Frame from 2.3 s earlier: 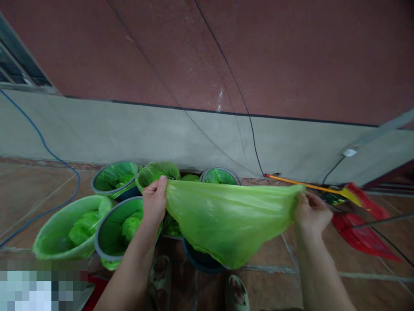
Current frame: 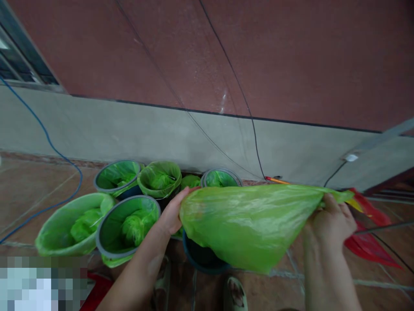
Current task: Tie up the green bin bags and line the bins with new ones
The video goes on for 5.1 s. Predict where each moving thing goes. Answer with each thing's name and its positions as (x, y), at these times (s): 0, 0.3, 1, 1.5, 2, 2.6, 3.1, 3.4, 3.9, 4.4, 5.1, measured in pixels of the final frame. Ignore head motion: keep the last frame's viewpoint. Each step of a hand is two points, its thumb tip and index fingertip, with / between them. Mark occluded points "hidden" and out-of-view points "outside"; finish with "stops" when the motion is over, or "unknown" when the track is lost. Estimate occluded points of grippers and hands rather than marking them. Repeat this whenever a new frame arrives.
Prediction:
green plastic bin bag: (249, 223) (253, 223) (243, 216) (242, 221) (216, 267) (152, 296) outside outside (216, 213) (217, 239) outside
left hand: (190, 190)/(200, 190) (202, 213)/(206, 198) (186, 186)/(185, 181) (176, 200)/(182, 189) (127, 247)/(131, 244) (106, 297)/(107, 305) unknown
right hand: (324, 195)/(329, 214) (325, 195)/(330, 213) (317, 194)/(321, 202) (337, 193)/(345, 199) outside (199, 239)/(183, 222) (173, 239)/(168, 227) (183, 267)/(176, 265) outside (324, 255)/(304, 244) (272, 200)/(257, 181)

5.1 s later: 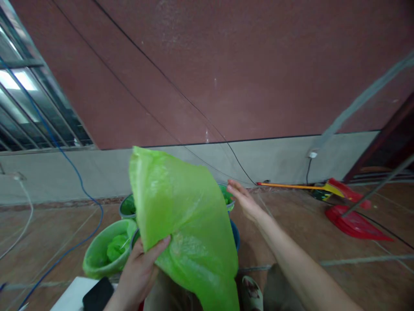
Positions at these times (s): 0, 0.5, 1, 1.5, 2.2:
green plastic bin bag: (188, 225) (186, 247) (189, 257) (200, 265) (215, 241)
left hand: (170, 237)/(171, 228) (149, 264)/(148, 251) (158, 262)/(158, 248) (146, 266)/(147, 260) (155, 244)/(155, 227)
right hand: (227, 184)/(225, 180) (234, 200)/(214, 214) (212, 229)/(205, 240) (234, 225)/(232, 220) (264, 221)/(254, 210)

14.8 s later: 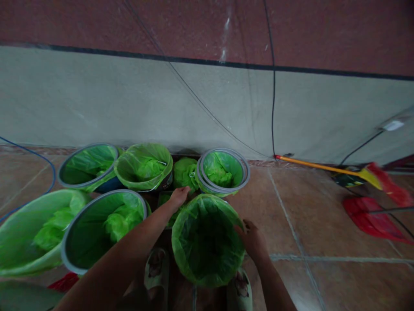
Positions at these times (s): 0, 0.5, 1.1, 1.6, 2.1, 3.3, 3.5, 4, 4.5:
right hand: (237, 224)/(240, 220) (221, 207)/(218, 204) (236, 224)/(246, 219) (223, 211)/(222, 206) (231, 221)/(241, 214) (239, 212)/(240, 212) (226, 199)/(225, 201) (227, 202)/(225, 203) (241, 180)/(242, 187)

